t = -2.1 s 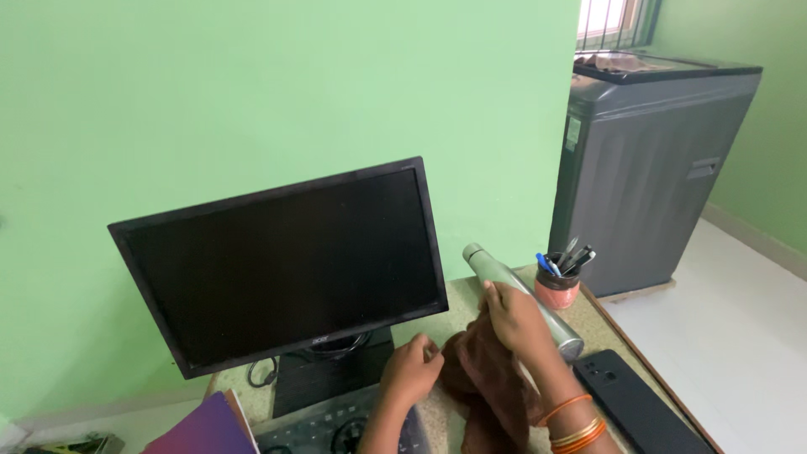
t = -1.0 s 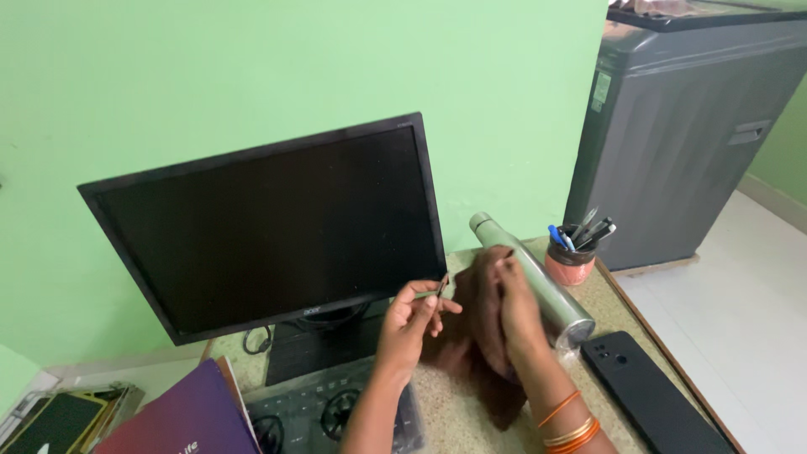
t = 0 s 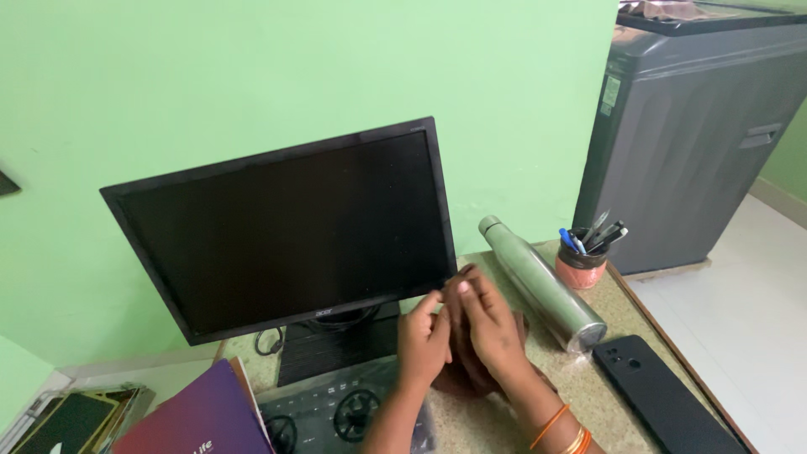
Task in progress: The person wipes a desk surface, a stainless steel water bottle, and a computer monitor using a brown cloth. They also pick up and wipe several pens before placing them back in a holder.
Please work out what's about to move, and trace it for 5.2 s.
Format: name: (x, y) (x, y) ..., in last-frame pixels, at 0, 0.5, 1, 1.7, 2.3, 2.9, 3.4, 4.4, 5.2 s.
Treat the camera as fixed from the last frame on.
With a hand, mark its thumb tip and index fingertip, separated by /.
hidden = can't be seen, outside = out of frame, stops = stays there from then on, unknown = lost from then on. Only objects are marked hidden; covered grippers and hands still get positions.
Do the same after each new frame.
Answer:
thin grey pen: (444, 300) (458, 296) (457, 307) (443, 301) (413, 294) (430, 297) (426, 294) hidden (636, 239)
left hand: (449, 307)/(455, 299) (465, 311)/(462, 290) (459, 305)/(455, 300) (431, 291)/(433, 293) (399, 284)/(406, 280) (418, 289)/(417, 294) (412, 288)/(411, 284) (469, 313)/(471, 290) (559, 322)/(548, 284)
right hand: (463, 283)/(456, 297) (485, 290)/(468, 300) (481, 281)/(459, 308) (478, 275)/(461, 291) (480, 277)/(471, 307) (469, 283)/(470, 309) (466, 284)/(464, 308) (498, 282)/(503, 253) (631, 248)/(632, 235)

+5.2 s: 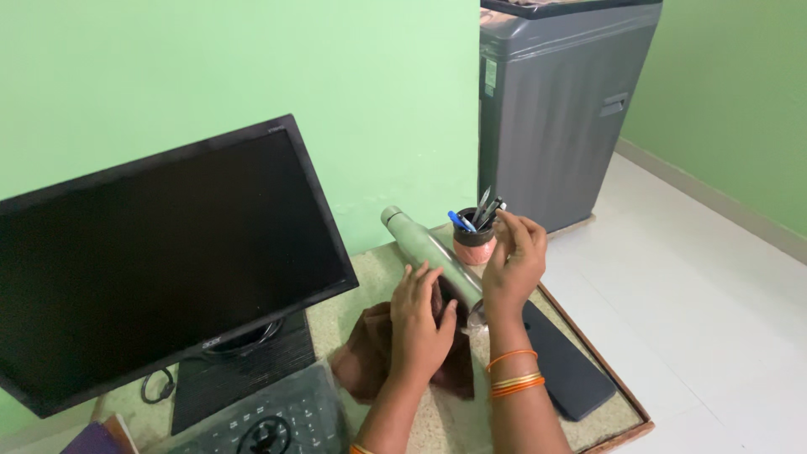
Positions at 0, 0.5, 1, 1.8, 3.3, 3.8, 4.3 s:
brown cloth: (376, 349) (376, 349) (376, 349) (376, 349) (360, 380) (281, 326) (176, 360)
thin grey pen: (499, 217) (487, 226) (480, 226) hidden (488, 238) stops
left hand: (453, 304)/(437, 270) (443, 308)/(429, 271) (442, 305)/(425, 268) (259, 421)/(222, 384) (165, 380)/(155, 360) (237, 352)/(251, 347) (192, 360)/(234, 337)
right hand: (503, 225)/(502, 213) (490, 230)/(488, 222) (489, 235)/(485, 215) (305, 362)/(286, 353) (381, 365)/(400, 322) (351, 273)/(361, 261) (163, 380)/(146, 357)

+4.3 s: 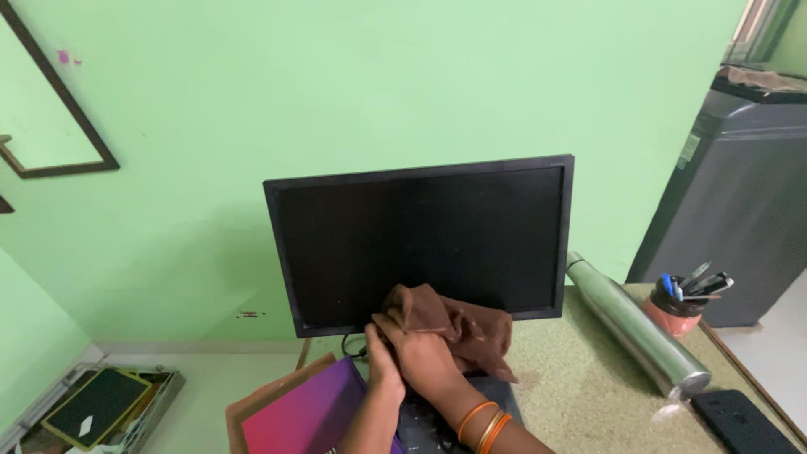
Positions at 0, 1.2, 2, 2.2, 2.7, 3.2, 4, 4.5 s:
brown cloth: (451, 325) (501, 363) (380, 322) (369, 331) (300, 240) (479, 255) (475, 302) (477, 340)
left hand: (369, 328)/(398, 319) (250, 327)/(289, 298) (262, 321)/(292, 299) (274, 316)/(294, 297) (283, 306)/(297, 305) (282, 306)/(297, 307) (279, 309)/(291, 303) (327, 306)/(297, 286)
right hand: (390, 338)/(380, 314) (406, 347)/(389, 318) (322, 338)/(298, 302) (307, 337)/(282, 297) (269, 226)/(259, 175) (467, 181)/(491, 149) (427, 273)/(455, 229) (402, 360)/(395, 353)

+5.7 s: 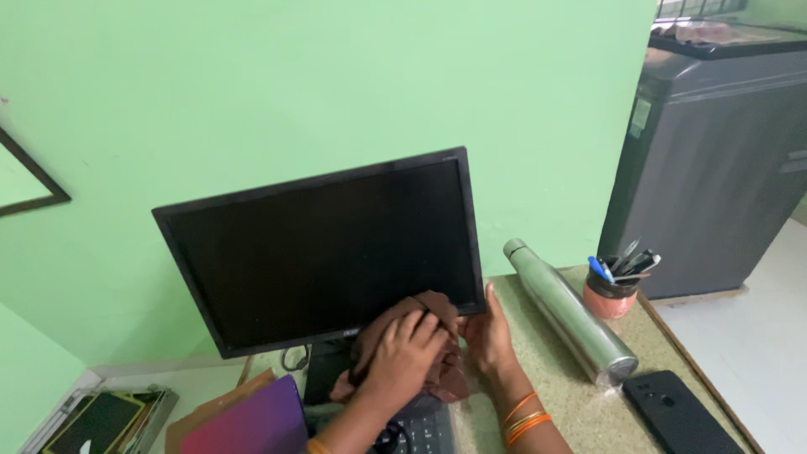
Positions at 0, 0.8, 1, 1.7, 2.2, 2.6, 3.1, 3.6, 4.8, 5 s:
brown cloth: (410, 340) (428, 327) (416, 331) (347, 362) (289, 369) (328, 358) (312, 359) (331, 328) (398, 267) (404, 264)
left hand: (434, 349)/(444, 330) (468, 340)/(481, 307) (436, 342)/(442, 312) (325, 353)/(325, 328) (231, 367)/(216, 345) (323, 379)/(320, 343) (192, 342)/(201, 327) (222, 340)/(236, 330) stops
right hand: (492, 282)/(455, 286) (485, 289)/(456, 290) (484, 289)/(457, 288) (438, 303)/(462, 280) (389, 349)/(370, 327) (342, 397)/(344, 332) (339, 353)/(336, 345) (269, 347)/(261, 324) (375, 183)/(384, 158) (403, 200)/(408, 158)

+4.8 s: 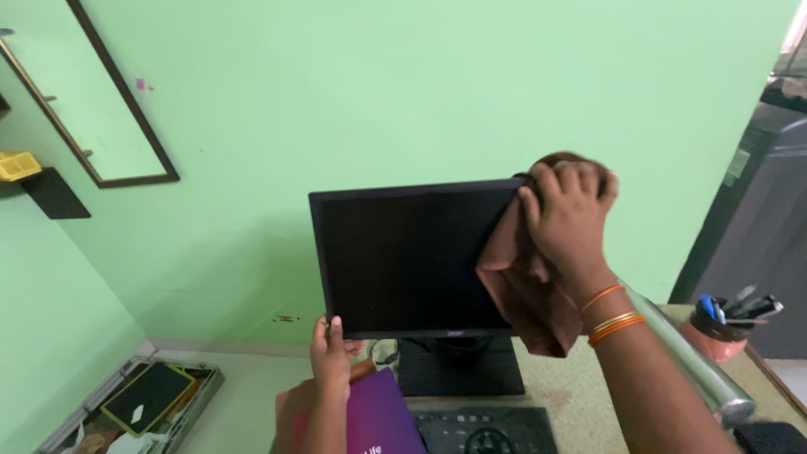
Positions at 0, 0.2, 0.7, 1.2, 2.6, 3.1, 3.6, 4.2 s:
brown cloth: (536, 271) (541, 269) (538, 344) (548, 352) (449, 350) (520, 376) (528, 377) (528, 372)
left hand: (335, 318)/(339, 314) (335, 319)/(337, 314) (335, 318)/(337, 312) (334, 317)/(329, 317) (327, 318)/(331, 319) (387, 322)/(368, 293) (504, 358)/(525, 330) (506, 355)/(519, 328)
right hand: (523, 191)/(536, 169) (545, 210)/(561, 171) (574, 292)/(609, 267) (572, 338)/(579, 308) (405, 351)/(383, 330) (536, 364)/(537, 368) (533, 338)/(533, 342) (529, 330)/(530, 333)

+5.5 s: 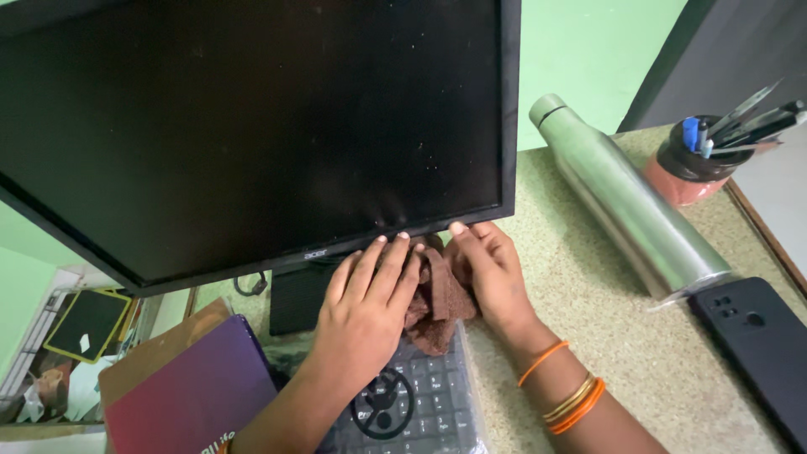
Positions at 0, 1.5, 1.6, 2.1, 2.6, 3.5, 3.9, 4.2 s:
brown cloth: (439, 298) (487, 260) (480, 246) (464, 249) (419, 334) (469, 368) stops
purple SBI Life booklet: (192, 397) (192, 397) (192, 397) (192, 397) (192, 397) outside outside (321, 369)
left hand: (402, 292)/(412, 254) (380, 289)/(393, 234) (381, 289)/(395, 237) (376, 294)/(394, 239) (187, 393)/(111, 345) (130, 401)/(115, 409) (98, 434)/(105, 405) (184, 407)/(152, 402)
right hand: (458, 225)/(453, 249) (485, 251)/(485, 218) (453, 273)/(444, 236) (448, 269)/(444, 238) (365, 380)/(352, 353) outside outside (414, 417)/(443, 396)

